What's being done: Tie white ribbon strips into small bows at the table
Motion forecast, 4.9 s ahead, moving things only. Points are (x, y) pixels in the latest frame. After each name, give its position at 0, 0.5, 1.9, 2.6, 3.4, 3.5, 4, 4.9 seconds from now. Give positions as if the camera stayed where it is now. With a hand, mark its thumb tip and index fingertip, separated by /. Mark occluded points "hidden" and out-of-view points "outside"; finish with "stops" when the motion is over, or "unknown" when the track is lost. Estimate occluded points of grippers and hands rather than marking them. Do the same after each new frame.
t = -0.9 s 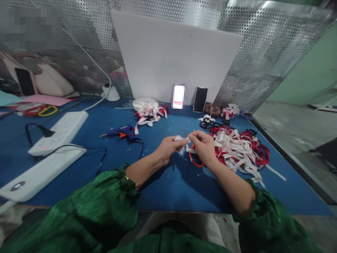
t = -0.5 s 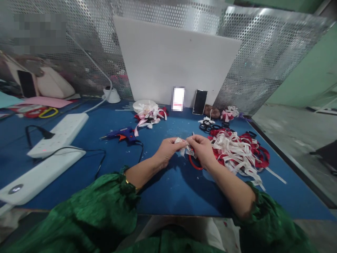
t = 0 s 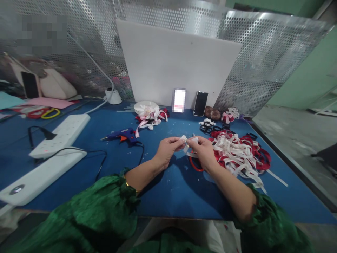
left hand: (186, 139)/(185, 142) (184, 139)/(183, 139) (186, 142)/(186, 142) (185, 139)/(184, 142) (192, 148)/(189, 148) stops
right hand: (187, 140)/(188, 142) (187, 141)/(187, 143) (182, 146)/(184, 150) (180, 149)/(182, 156) (191, 142)/(190, 145) (190, 141)/(189, 145) (188, 141)/(187, 141) (191, 136)/(189, 141)

